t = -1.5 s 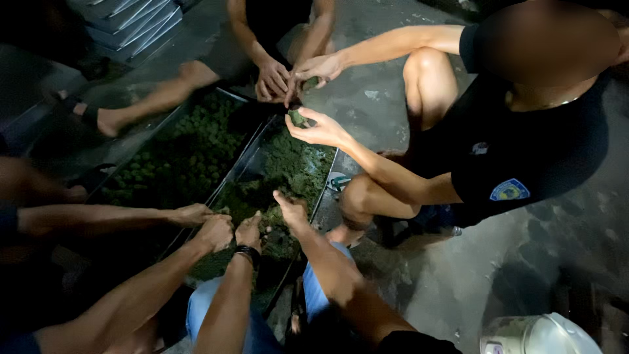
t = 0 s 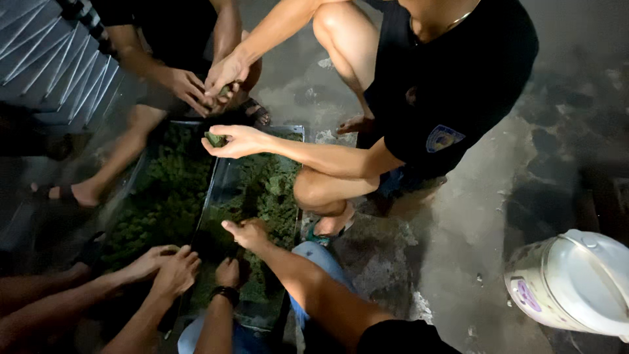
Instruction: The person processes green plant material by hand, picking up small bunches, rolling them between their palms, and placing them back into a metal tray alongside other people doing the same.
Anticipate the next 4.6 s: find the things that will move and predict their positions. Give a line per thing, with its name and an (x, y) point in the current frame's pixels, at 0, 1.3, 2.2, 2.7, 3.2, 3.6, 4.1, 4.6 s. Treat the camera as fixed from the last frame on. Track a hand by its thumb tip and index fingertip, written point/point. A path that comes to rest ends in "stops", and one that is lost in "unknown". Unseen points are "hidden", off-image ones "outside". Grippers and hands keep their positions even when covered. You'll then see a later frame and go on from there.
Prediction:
small clump of green plant material: (242, 225) (247, 240) (258, 238) (264, 237) (257, 235) (251, 233) (254, 240) (251, 245)
left hand: (236, 255)/(238, 250) (236, 249)/(240, 256) (252, 251)/(257, 257) (256, 257)/(258, 264) (266, 262)/(264, 262) (261, 266)/(259, 268) (264, 263)/(268, 267) (258, 263)/(263, 269)
right hand: (225, 225)/(242, 240) (233, 231)/(256, 241) (241, 223)/(261, 232) (256, 216)/(260, 229) (250, 221)/(267, 238) (242, 232)/(244, 235) (248, 231)/(249, 236) (243, 237)/(248, 244)

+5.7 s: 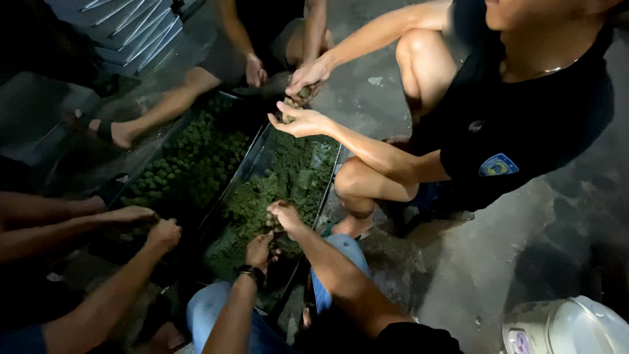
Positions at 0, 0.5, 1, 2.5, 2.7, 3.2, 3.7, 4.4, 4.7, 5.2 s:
small clump of green plant material: (274, 215) (270, 198) (266, 181) (277, 219) (273, 213) (282, 210) (275, 212) (270, 213) (275, 211) (277, 211)
left hand: (271, 235)/(275, 238) (271, 228)/(274, 233) (273, 234)/(278, 243) (254, 223)/(257, 224) (257, 218)/(255, 213) (259, 224)/(258, 221) (257, 224)/(255, 224) (263, 228)/(262, 229) stops
right hand: (272, 205)/(269, 212) (275, 223)/(277, 236) (266, 173)/(263, 174) (272, 217)/(273, 222) (271, 210)/(274, 210) (272, 201)/(282, 221) (272, 214)/(272, 216) (269, 204)/(266, 209) (264, 203)/(276, 220) (268, 206)/(270, 217)

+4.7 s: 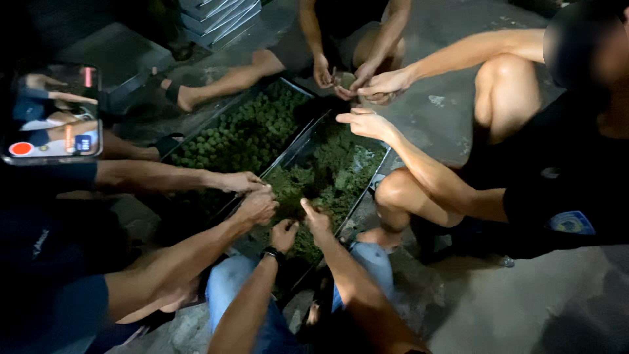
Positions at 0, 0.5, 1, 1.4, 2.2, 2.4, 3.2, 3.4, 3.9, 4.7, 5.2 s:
small clump of green plant material: (313, 209) (314, 210) (316, 210) (308, 214) (328, 239) (325, 234) (311, 212) (308, 213) (311, 218) (306, 219) (303, 218)
left hand: (299, 221)/(295, 220) (298, 220)/(294, 221) (295, 222)/(294, 225) (295, 225)/(295, 226) (304, 226)/(304, 227) (302, 228)/(302, 230) (304, 234)/(296, 221) (305, 235)/(297, 224) (312, 225)/(306, 221) (300, 218)/(293, 214) (293, 218)/(300, 223)
right hand: (304, 199)/(311, 218) (306, 203)/(306, 213) (309, 201)/(304, 210) (311, 201)/(305, 208) (326, 223)/(333, 230) (321, 200)/(335, 210) (305, 222)/(307, 220) (304, 223)/(307, 223) (302, 220)/(306, 225) (303, 223)/(306, 208) (299, 225)/(301, 212)

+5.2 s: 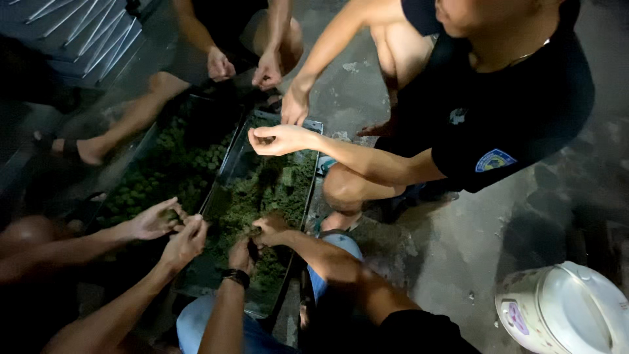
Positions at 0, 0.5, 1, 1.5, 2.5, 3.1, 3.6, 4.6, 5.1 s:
small clump of green plant material: (257, 231) (262, 227) (270, 216) (271, 220) hidden hidden hidden (271, 230) hidden
left hand: (246, 235)/(255, 237) (245, 234)/(251, 233) (249, 235)/(254, 238) (248, 239)/(250, 239) (255, 237)/(256, 242) (255, 244)/(245, 241) (256, 239)/(253, 238) (258, 242)/(248, 240) (246, 247)/(247, 246)
right hand: (255, 240)/(253, 225) (262, 229)/(256, 225) (256, 207)/(278, 220) (265, 220)/(266, 223) (258, 213)/(277, 227) (265, 211)/(280, 226) (260, 214)/(272, 230) (263, 218)/(261, 222) (254, 223)/(252, 238)

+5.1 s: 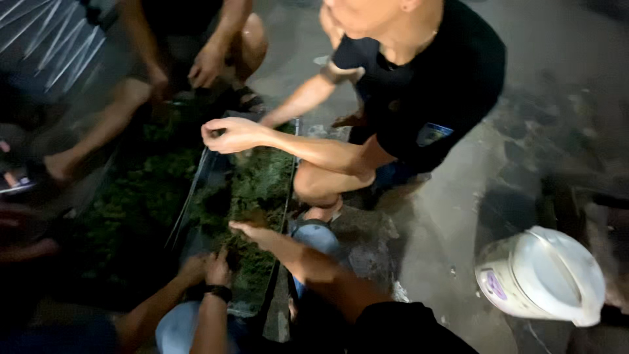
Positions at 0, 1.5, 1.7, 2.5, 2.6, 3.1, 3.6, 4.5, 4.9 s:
small clump of green plant material: hidden (226, 213) (223, 217) (214, 230) (213, 233) (236, 246) (242, 233) (250, 217) (256, 232)
left hand: (225, 245)/(227, 245) (226, 248)/(231, 250) (224, 247)/(232, 250) (223, 251)/(226, 242) (229, 252)/(230, 244) (237, 245)/(232, 239) (249, 256)/(245, 242) (261, 272)/(247, 253) (267, 282)/(260, 265)
right hand: (231, 221)/(231, 236) (221, 194)/(219, 199) (191, 192)/(190, 189) (207, 225)/(210, 229) (208, 229)/(212, 232) (232, 233)/(230, 243) (247, 238)/(245, 245) (247, 222)/(246, 215) (251, 231)/(252, 227)

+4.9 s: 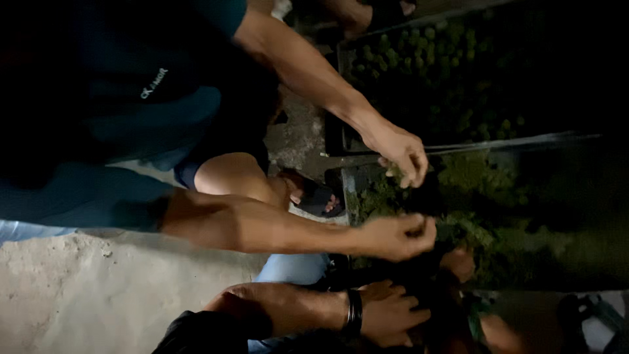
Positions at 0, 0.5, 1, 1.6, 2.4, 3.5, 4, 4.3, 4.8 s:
small clump of green plant material: (459, 246) (448, 253) (494, 256) (523, 250) (502, 256) (493, 256) (488, 259) (475, 262) (512, 263)
left hand: (403, 345)/(422, 317) (407, 342)/(421, 314) (398, 300)/(398, 280) (395, 284)/(395, 269) (399, 303)/(401, 284) (397, 298)/(396, 286) (395, 296)/(388, 285) (392, 302)/(389, 289) (396, 302)/(399, 286)
right hand: (459, 240)/(466, 238) (434, 244)/(437, 246) (487, 255)/(497, 252) (510, 230)/(510, 255) (489, 249)/(507, 252) (474, 243)/(497, 248) (480, 256)/(486, 251) (466, 265)/(473, 252) (501, 247)/(494, 271)

